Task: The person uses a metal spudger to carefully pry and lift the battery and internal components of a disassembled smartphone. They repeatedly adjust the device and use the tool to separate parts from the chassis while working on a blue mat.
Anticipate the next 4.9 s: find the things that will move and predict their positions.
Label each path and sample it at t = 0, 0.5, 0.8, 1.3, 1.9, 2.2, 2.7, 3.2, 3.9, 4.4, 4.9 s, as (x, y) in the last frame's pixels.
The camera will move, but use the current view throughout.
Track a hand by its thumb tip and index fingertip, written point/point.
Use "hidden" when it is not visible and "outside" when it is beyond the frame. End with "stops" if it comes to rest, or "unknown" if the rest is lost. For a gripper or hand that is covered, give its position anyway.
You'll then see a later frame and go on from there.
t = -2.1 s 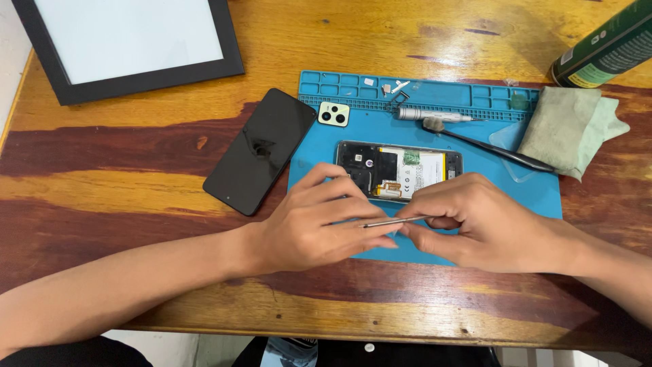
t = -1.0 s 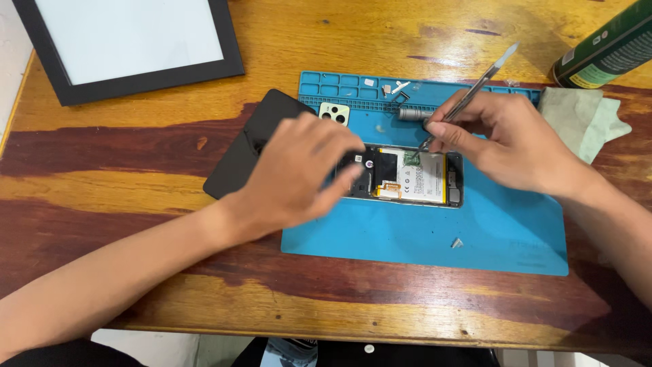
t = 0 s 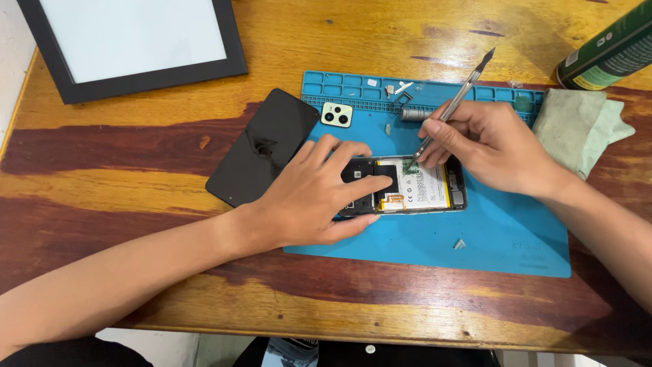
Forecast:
metal spudger: (455, 103) (448, 104) (454, 98) (448, 104) (442, 105) (440, 107) (443, 107) (447, 111) (450, 116) (462, 105) (439, 156)
right hand: (433, 128)/(423, 136) (426, 127)/(419, 136) (438, 119)/(430, 130) (435, 123)/(427, 138) (428, 124)/(424, 143) (428, 127)/(423, 145) (425, 129)/(423, 149) (430, 125)/(429, 146) (432, 120)/(430, 145) (447, 106)/(443, 131) (430, 179)/(427, 166)

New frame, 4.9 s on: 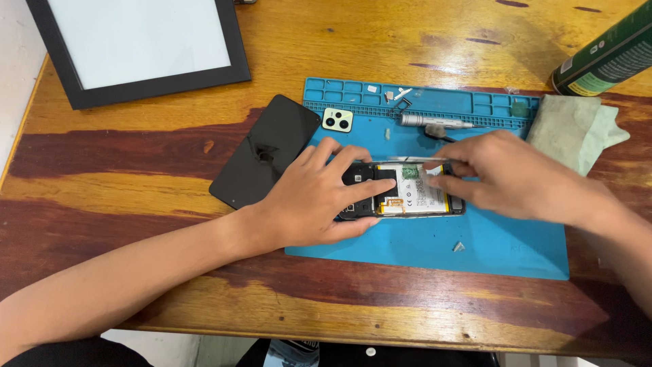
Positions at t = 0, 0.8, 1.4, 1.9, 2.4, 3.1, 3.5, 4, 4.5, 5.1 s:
metal spudger: (440, 160) (435, 154) (432, 172) (431, 166) (439, 144) (477, 107) (462, 114) (459, 116) (454, 117) (443, 154)
right hand: (431, 182)/(429, 170) (424, 179)/(430, 169) (425, 183)/(419, 161) (421, 182)/(431, 170) (430, 160)/(432, 167) (453, 125)/(452, 135) (447, 125)/(440, 136) (445, 123)/(437, 133) (439, 118)/(430, 133) (444, 173)/(436, 159)

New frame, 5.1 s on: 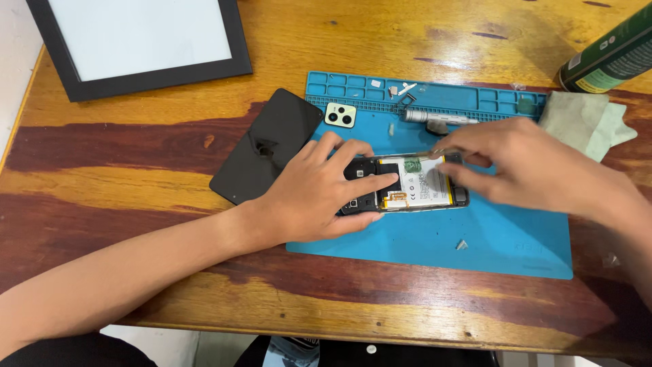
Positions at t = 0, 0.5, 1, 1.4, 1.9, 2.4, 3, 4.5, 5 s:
metal spudger: (446, 152) (433, 190) (429, 183) (437, 138) (441, 130) (449, 122) (420, 152) (441, 123) (431, 132)
left hand: (375, 218)/(390, 181) (376, 219)/(391, 181) (377, 219)/(392, 181) (373, 217)/(388, 180) (394, 162)/(394, 142) (397, 150)/(399, 149) (402, 155)/(405, 148) (403, 145)/(403, 141) (404, 142)/(399, 134)
right hand: (448, 171)/(439, 157) (453, 187)/(424, 164) (437, 181)/(426, 154) (431, 157)/(427, 152) (428, 151)/(421, 153) (429, 149)/(431, 142) (408, 170)/(414, 149) (429, 146)/(423, 139) (434, 150)/(431, 141)

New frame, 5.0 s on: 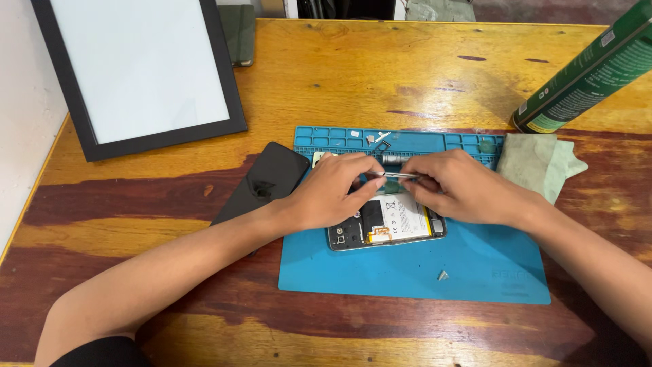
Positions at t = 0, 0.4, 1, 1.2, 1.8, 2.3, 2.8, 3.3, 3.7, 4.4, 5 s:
metal spudger: (405, 176) (403, 183) (397, 177) (396, 178) (441, 155) (437, 132) (448, 146) (454, 155) (469, 138) (434, 161) (441, 185)
left hand: (382, 185)/(379, 179) (390, 206)/(387, 185) (388, 208)/(388, 187) (389, 208)/(387, 187) (379, 184)/(387, 175) (376, 187)/(382, 183) (372, 190)/(382, 185) (371, 189)/(383, 183) (370, 188)/(382, 183) (376, 196)/(377, 190) (375, 194)/(379, 183)
right hand: (409, 191)/(407, 184) (413, 190)/(405, 178) (409, 186)/(402, 171) (409, 183)/(401, 167) (443, 165)/(444, 155) (446, 137)/(448, 128) (458, 156)/(450, 142) (464, 174)/(451, 154) (470, 148)/(467, 139) (433, 188)/(426, 175) (423, 200)/(413, 188)

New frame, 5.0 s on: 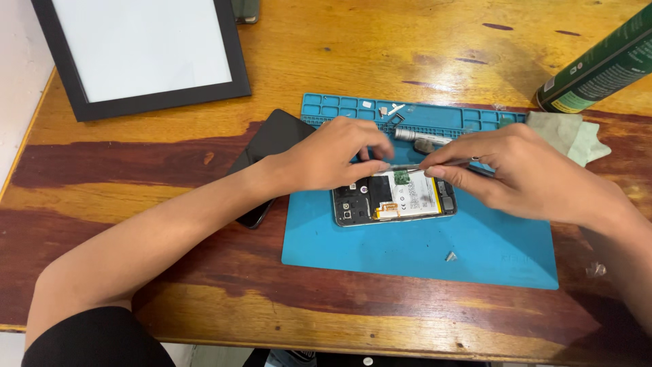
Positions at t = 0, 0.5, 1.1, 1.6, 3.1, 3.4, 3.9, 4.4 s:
metal spudger: (458, 162) (452, 134) (444, 133) (437, 140) (409, 183) (404, 186) (423, 192) (488, 131)
left hand: (386, 170)/(390, 158) (382, 180)/(392, 176) (384, 191)/(389, 177) (385, 192)/(390, 177) (379, 189)/(386, 174) (375, 191)/(382, 183) stops
right hand: (437, 177)/(427, 165) (443, 135)/(433, 148) (438, 133)/(428, 144) (433, 133)/(422, 148) (400, 188)/(400, 181) (400, 194)/(404, 182) (412, 210)/(408, 206) (480, 159)/(482, 156)

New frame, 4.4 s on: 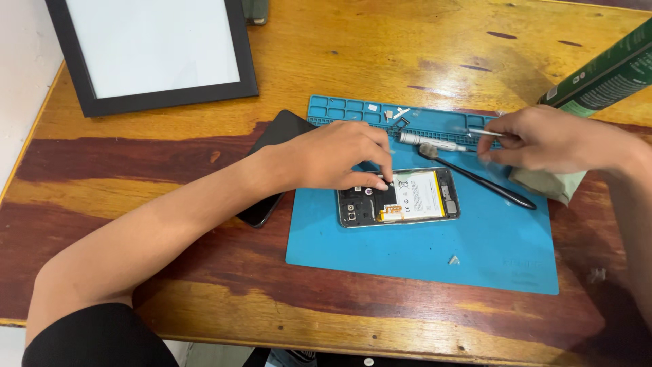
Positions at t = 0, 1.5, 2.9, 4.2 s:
metal spudger: (491, 134) (502, 113) (503, 109) (550, 74)
right hand: (482, 161)/(484, 158) (496, 134)/(495, 125) (496, 118)/(495, 104) (548, 95)/(523, 102)

